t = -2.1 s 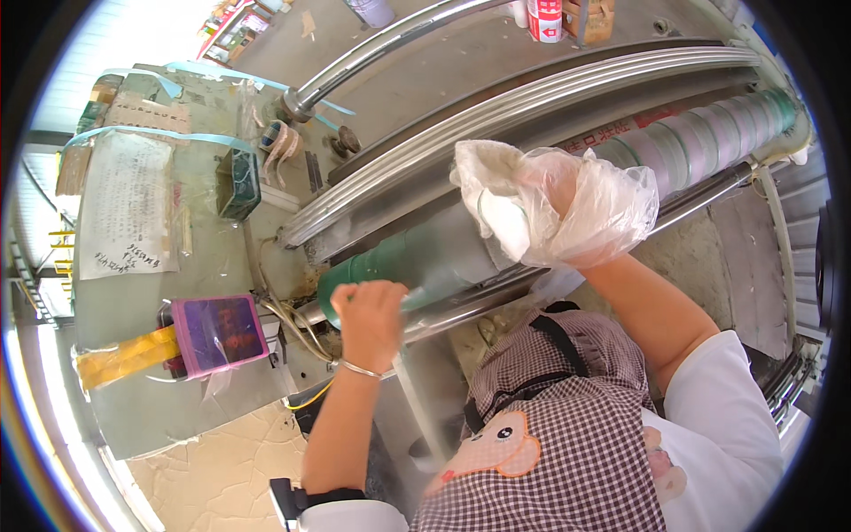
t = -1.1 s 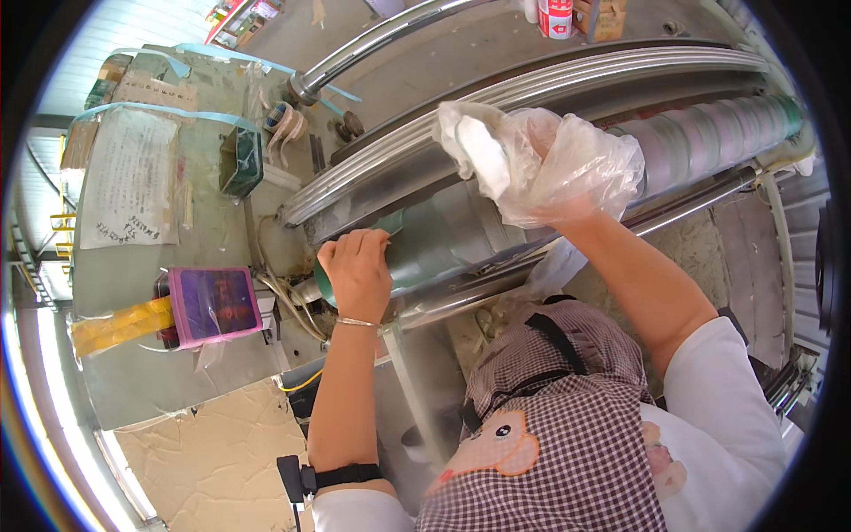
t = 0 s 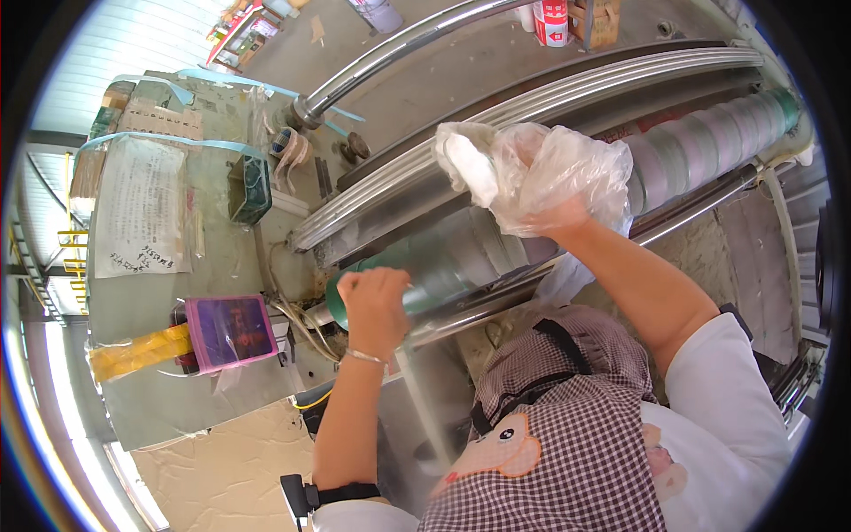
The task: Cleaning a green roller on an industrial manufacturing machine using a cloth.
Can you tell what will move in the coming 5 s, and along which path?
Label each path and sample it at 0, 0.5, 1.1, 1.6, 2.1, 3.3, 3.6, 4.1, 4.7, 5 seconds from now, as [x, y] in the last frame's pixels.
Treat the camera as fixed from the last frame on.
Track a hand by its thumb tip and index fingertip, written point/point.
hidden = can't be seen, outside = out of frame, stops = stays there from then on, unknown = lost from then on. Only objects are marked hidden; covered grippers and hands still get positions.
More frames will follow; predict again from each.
white cloth bunched with clear plastic: [532, 176] [527, 162] [540, 220] [535, 223] [539, 211] [528, 165] [540, 217] [532, 190] [523, 150] [514, 147]
long green and grey roller: [505, 241] [502, 235] [486, 251] [473, 254] [485, 253] [511, 242] [480, 251] [496, 246] [504, 238] [496, 242]
small thin metal blade: hidden hidden [386, 265] [386, 256] [398, 258] [401, 264] [405, 274] [398, 265] hidden hidden
left hand: [400, 285]/[407, 282] [397, 298]/[403, 292] [379, 268]/[383, 266] [376, 256]/[381, 253] [389, 267]/[394, 263] [395, 291]/[403, 282] [393, 277]/[400, 273] [386, 269]/[393, 263] [395, 286]/[400, 274] [423, 326]/[430, 316]
right hand: [527, 160]/[499, 151] [503, 202]/[510, 171] [483, 211]/[471, 179] [478, 208]/[463, 183] [486, 193]/[464, 174] [501, 190]/[504, 165] [464, 221]/[458, 174] [493, 210]/[500, 175] [490, 166]/[490, 143] [487, 167]/[492, 147]

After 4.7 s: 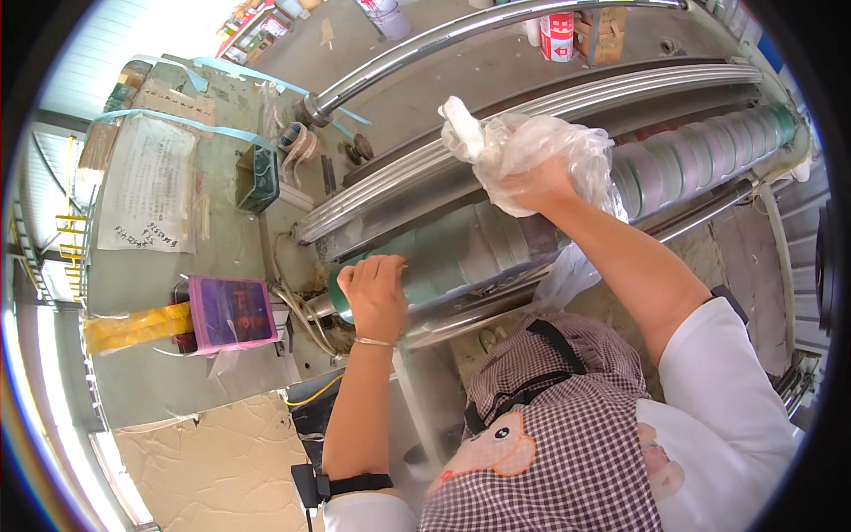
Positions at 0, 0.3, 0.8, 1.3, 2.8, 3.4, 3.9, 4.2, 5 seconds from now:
white cloth bunched with clear plastic: [528, 156] [520, 152] [522, 162] [535, 180] [431, 266] [452, 223] [449, 189] [458, 227] [441, 150]
left hand: [399, 278]/[405, 266] [424, 321]/[432, 310] [431, 333]/[437, 324] [426, 319]/[435, 305] [439, 425]/[437, 424] [423, 421]/[421, 421] [420, 430]/[417, 429] [421, 430]/[418, 430] [411, 428]/[408, 428]
right hand: [496, 169]/[497, 148] [493, 169]/[498, 151] [487, 175]/[496, 142] [520, 195]/[514, 186] [426, 283]/[427, 259] [424, 229]/[432, 205] [424, 209]/[438, 193] [417, 230]/[424, 208] [441, 196]/[447, 176]

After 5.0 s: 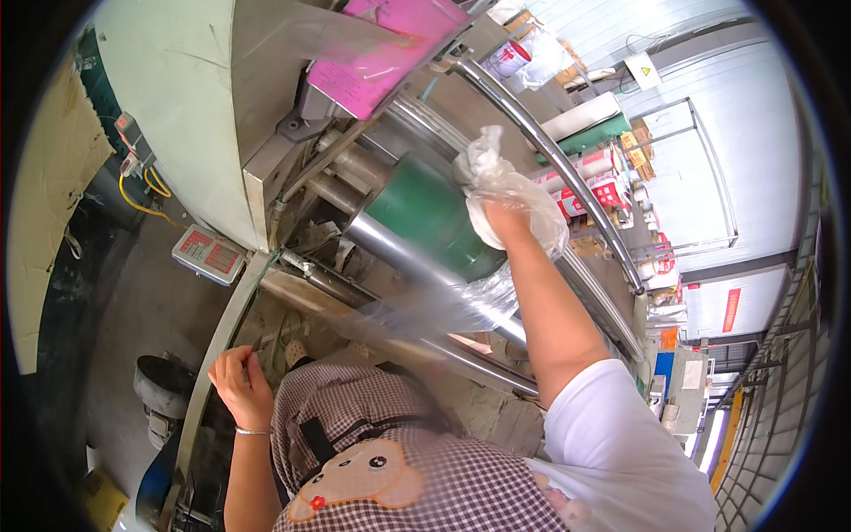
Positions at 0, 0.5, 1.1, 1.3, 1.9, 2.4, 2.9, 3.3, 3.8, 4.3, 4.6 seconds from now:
white cloth bunched with clear plastic: [512, 197] [512, 200] [512, 210] [488, 262] [466, 278] [445, 283] [588, 333] [584, 311] [584, 294] [520, 240] [586, 304]
long green and grey roller: [505, 266] [505, 266] [505, 266] [505, 266] [505, 266] [505, 266] [505, 266] [549, 304] [565, 306] [562, 294] [562, 294]
small thin metal blade: [257, 347] [255, 348] [262, 356] [262, 359] [268, 344] [290, 339] [410, 293] [497, 258] hidden hidden hidden
left hand: [250, 358]/[249, 356] [249, 359]/[247, 355] [255, 364]/[253, 361] [256, 368]/[254, 366] [260, 357]/[259, 353] [282, 348]/[282, 345] [444, 287]/[456, 283] [490, 251]/[501, 255] [474, 280]/[480, 280] [325, 350]/[329, 346] [414, 308]/[425, 303]
right hand: [477, 213]/[483, 207] [479, 207]/[485, 209] [484, 219]/[486, 216] [470, 233]/[483, 224] [445, 236]/[437, 226] [426, 260]/[439, 240] [603, 319]/[595, 289] [590, 286]/[591, 262] [596, 284]/[581, 261] [492, 234]/[494, 233] [571, 278]/[577, 276]

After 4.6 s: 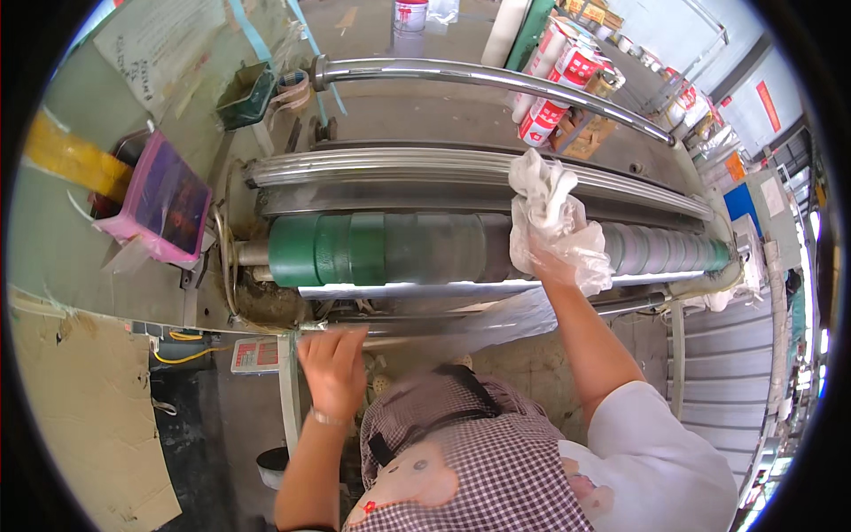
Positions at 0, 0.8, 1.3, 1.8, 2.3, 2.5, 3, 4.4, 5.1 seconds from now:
white cloth bunched with clear plastic: [556, 226] [541, 224] [541, 241] [541, 225] [528, 219] [534, 207] [534, 218] [524, 209] [461, 189]
long green and grey roller: [489, 249] [521, 247] [514, 249] [512, 252] [507, 252] [510, 249] [509, 256] [491, 258] [475, 246]
small thin metal blade: hidden hidden [430, 254] [421, 241] [426, 244] hidden hidden hidden [346, 385]
left hand: [356, 341]/[361, 332] [417, 267]/[437, 261] [418, 254]/[430, 250] [408, 243]/[425, 237] [409, 249]/[420, 243] [413, 294]/[432, 288] [410, 268]/[425, 263] [412, 264]/[426, 256] [342, 396]/[342, 391]
right hand: [510, 212]/[528, 199] [512, 212]/[520, 203] [511, 215]/[515, 203] [515, 202]/[517, 188] [507, 215]/[506, 202] [512, 212]/[509, 200] [516, 211]/[514, 201] [493, 216]/[504, 199] [419, 209]/[430, 204]

